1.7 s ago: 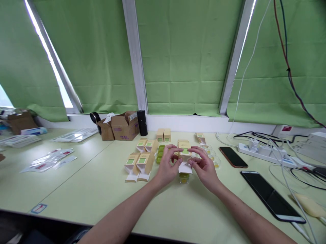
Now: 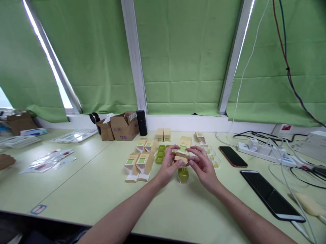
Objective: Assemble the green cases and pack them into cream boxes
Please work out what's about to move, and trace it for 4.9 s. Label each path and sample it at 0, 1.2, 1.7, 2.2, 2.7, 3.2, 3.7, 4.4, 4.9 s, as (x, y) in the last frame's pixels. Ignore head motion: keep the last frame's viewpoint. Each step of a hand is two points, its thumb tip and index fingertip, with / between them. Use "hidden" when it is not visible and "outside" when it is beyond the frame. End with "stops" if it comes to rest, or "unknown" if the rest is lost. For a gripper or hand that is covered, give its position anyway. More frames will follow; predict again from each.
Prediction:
cream cardboard box with green label: (183, 150) (183, 149) (184, 149) (183, 149) (184, 149) (184, 149) (184, 150) (186, 139) (175, 143)
left hand: (184, 160)/(179, 150) (183, 157)/(179, 151) (184, 158)/(182, 150) (183, 160)/(180, 151) (184, 158)/(180, 151) (185, 158)/(184, 150) (185, 157)/(184, 153) (183, 159)/(182, 145) (177, 150)/(172, 145)
right hand: (191, 160)/(187, 151) (187, 163)/(186, 152) (188, 161)/(187, 152) (187, 164)/(186, 153) (187, 164)/(185, 154) (189, 160)/(188, 154) (190, 160)/(187, 157) (187, 163)/(184, 153) (187, 172)/(178, 162)

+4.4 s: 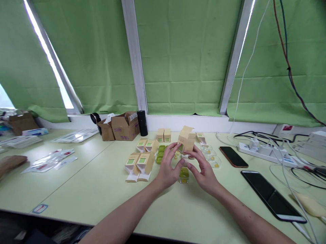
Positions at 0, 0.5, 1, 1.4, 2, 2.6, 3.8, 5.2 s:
cream cardboard box with green label: (186, 140) (175, 143) (176, 151) (175, 165) (176, 168) (175, 168) (180, 174) (180, 175)
assembled green case: (184, 175) (184, 175) (185, 173) (188, 171) (189, 172) (188, 171) (185, 161) (179, 170)
left hand: (183, 159)/(182, 146) (178, 150)/(172, 145) (176, 158)/(173, 146) (173, 172)/(172, 159) (173, 166)/(176, 163) (171, 157)/(172, 154) (176, 164)/(178, 153) (174, 167)/(177, 153)
right hand: (188, 163)/(184, 153) (188, 172)/(178, 163) (188, 177)/(185, 171) (190, 175)/(188, 169) (192, 176)/(189, 169) (191, 177)/(188, 169) (187, 165)/(184, 156) (184, 167)/(181, 170)

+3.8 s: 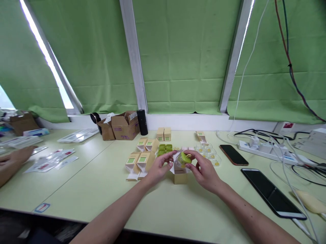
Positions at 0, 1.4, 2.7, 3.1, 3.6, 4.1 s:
assembled green case: (185, 159) (179, 169) (180, 172) stops
left hand: (175, 163)/(178, 152) (174, 165)/(177, 152) (169, 163)/(176, 152) (176, 163)/(176, 153) (178, 166)/(176, 155) (178, 166)/(175, 156)
right hand: (187, 164)/(184, 155) (184, 166)/(181, 168) (192, 159)/(187, 156) (193, 162)/(187, 157) (191, 163)/(186, 157) (184, 163)/(185, 156)

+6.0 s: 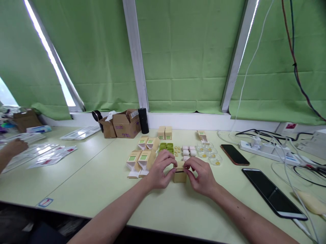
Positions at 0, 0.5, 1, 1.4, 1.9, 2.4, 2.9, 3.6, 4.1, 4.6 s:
cream cardboard box with green label: (180, 173) (180, 173) (180, 173) (180, 172) (178, 173) (180, 172) (181, 170) (179, 165) (180, 132) (178, 134)
left hand: (176, 168)/(176, 169) (176, 171)/(175, 173) (176, 173)/(175, 176) (175, 167)/(177, 169) (172, 159)/(171, 165) (172, 159)/(171, 167) (172, 159)/(172, 162) (179, 167)/(184, 154) (179, 133)/(183, 126) (177, 138)/(180, 133)
right hand: (188, 169)/(186, 171) (188, 171)/(187, 175) (189, 173)/(188, 177) (190, 173)/(187, 173) (190, 169)/(188, 163) (192, 170)/(186, 162) (193, 164)/(191, 163) (196, 172)/(194, 171) (185, 180)/(189, 184) (182, 182)/(186, 185)

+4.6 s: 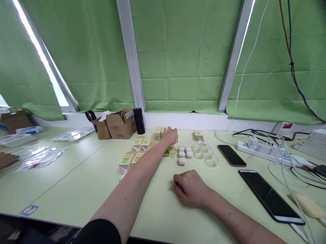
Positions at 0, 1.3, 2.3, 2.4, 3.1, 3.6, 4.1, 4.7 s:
green case shell: (156, 159) (156, 159) (156, 159) (156, 159) (156, 160) (159, 161) (174, 167) (178, 162)
left hand: (173, 139)/(176, 133) (181, 140)/(177, 131) (173, 132)/(174, 129) (167, 135)/(169, 133) (153, 162)/(154, 162) (154, 162)/(155, 167) (167, 170)/(168, 175) (171, 167)/(177, 156)
right hand: (176, 186)/(181, 189) (175, 190)/(179, 189) (176, 191)/(178, 191) (176, 190)/(178, 191) (175, 191)/(178, 192) (178, 182)/(176, 183) (179, 173)/(177, 161) (182, 167)/(186, 152)

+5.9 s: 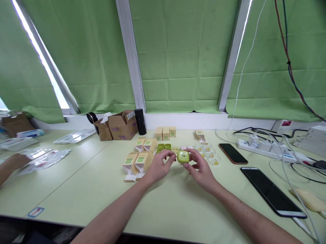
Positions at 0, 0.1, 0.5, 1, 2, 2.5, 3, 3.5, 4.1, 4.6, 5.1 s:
green case shell: (183, 157) (184, 156) (182, 162) (170, 150) (170, 149) (173, 153) (177, 157) (178, 158) (179, 161) stops
small yellow plastic insert: hidden hidden hidden hidden hidden (180, 162) (186, 157) (184, 157) (182, 161) stops
left hand: (175, 155)/(176, 160) (174, 157)/(176, 154) (175, 164)/(185, 155) (172, 156)/(171, 144) (173, 155)/(168, 144) (176, 158)/(171, 148) (180, 163)/(176, 152) (180, 164)/(176, 152) (182, 169)/(179, 155) (183, 169)/(181, 156) (183, 171)/(182, 157)
right hand: (185, 163)/(184, 152) (185, 163)/(185, 152) (184, 165)/(182, 158) (186, 162)/(181, 160) (179, 166)/(175, 167) (184, 163)/(179, 163) (188, 152)/(187, 159) (184, 159)/(185, 156) (185, 162)/(181, 161) (185, 162)/(182, 162) (184, 161)/(182, 164)

